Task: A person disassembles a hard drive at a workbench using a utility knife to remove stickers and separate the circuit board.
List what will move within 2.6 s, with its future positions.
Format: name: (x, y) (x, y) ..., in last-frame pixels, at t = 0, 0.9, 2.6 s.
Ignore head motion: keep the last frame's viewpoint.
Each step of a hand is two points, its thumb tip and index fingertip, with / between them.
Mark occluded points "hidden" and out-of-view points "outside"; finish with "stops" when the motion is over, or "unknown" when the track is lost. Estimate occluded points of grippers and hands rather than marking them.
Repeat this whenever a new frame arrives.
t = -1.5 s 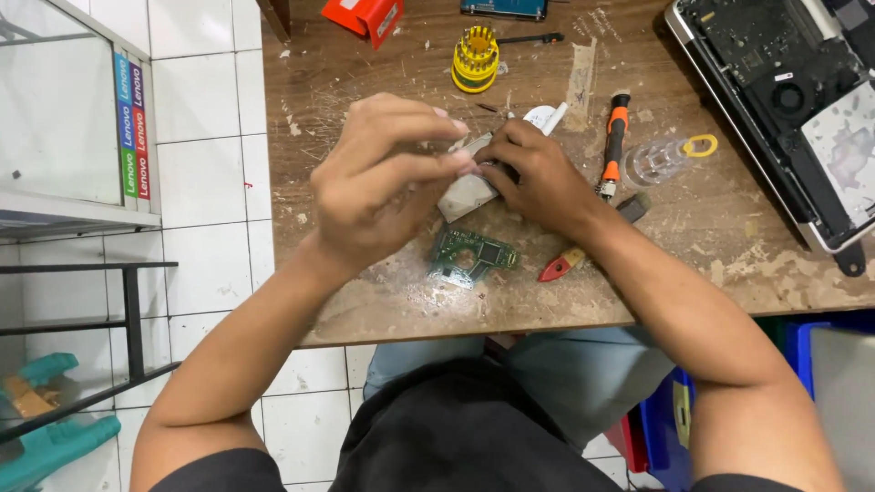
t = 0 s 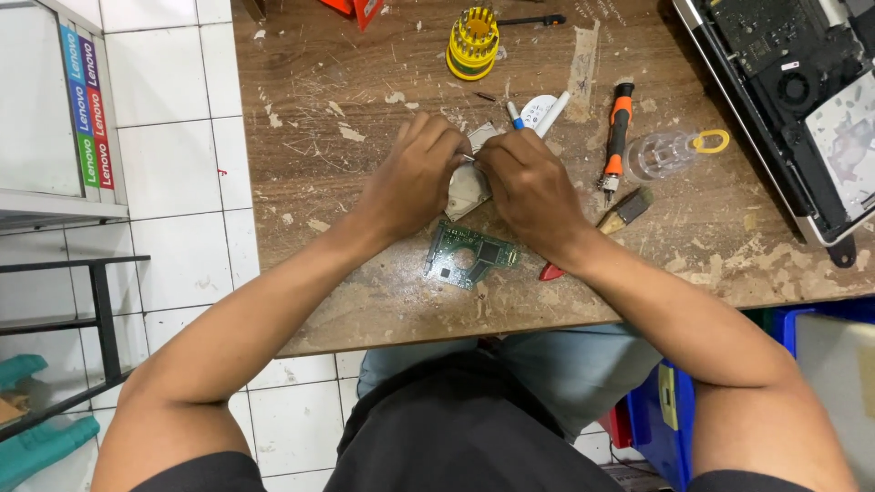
right hand: (482, 157)/(477, 162) (476, 152)/(474, 159) (482, 175)/(485, 161)

